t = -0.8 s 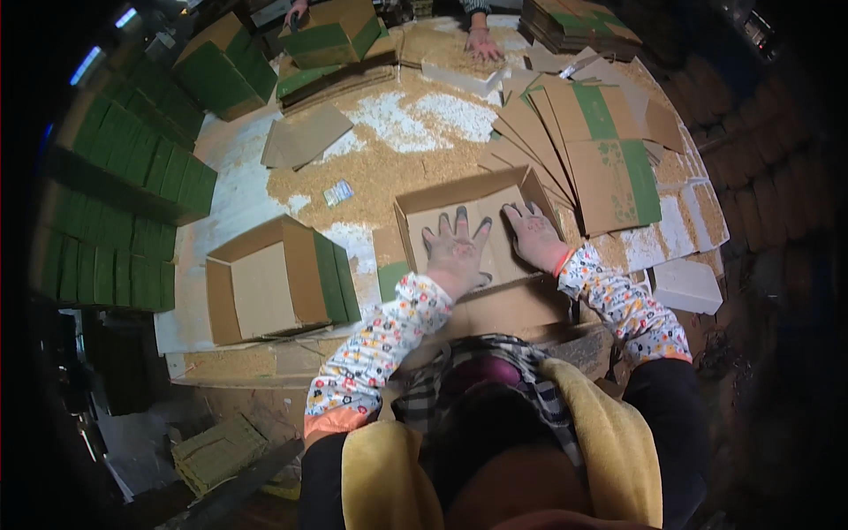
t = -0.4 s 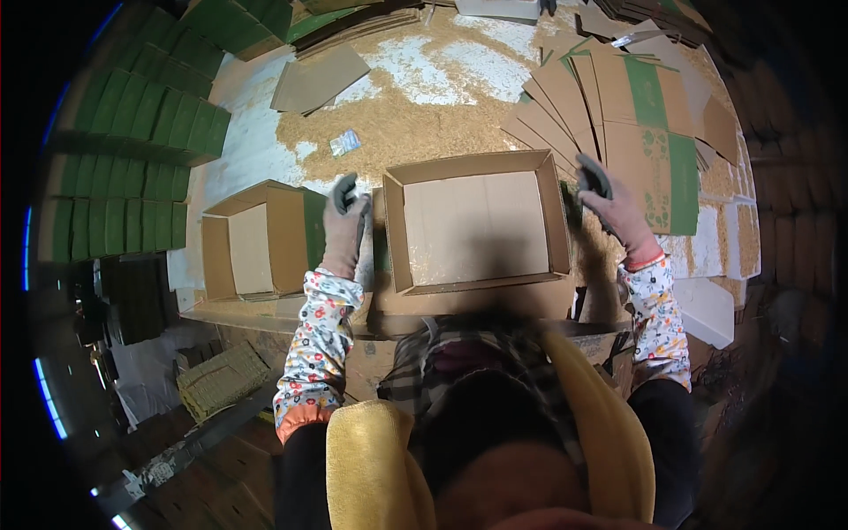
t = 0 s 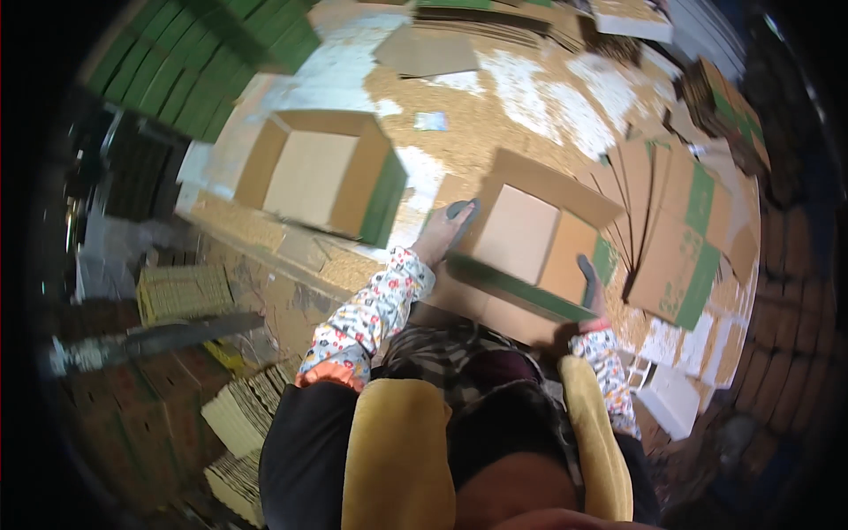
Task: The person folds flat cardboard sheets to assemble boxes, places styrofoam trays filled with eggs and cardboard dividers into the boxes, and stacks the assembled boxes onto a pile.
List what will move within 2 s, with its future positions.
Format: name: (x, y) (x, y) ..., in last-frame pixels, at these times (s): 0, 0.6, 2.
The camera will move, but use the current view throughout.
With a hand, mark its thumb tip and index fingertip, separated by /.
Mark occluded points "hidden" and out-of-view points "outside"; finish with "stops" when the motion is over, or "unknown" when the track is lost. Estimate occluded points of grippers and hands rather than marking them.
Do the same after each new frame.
open green and brown cardboard box with liner: (530, 238) (282, 161) (362, 172)
foldable brown cardboard box blank with green band: (493, 309) (493, 309) (581, 262)
left hand: (462, 211)/(458, 206) (265, 217)/(277, 211) (517, 244)/(507, 186)
right hand: (581, 266)/(576, 254) (357, 159)/(389, 151) (622, 234)/(633, 227)

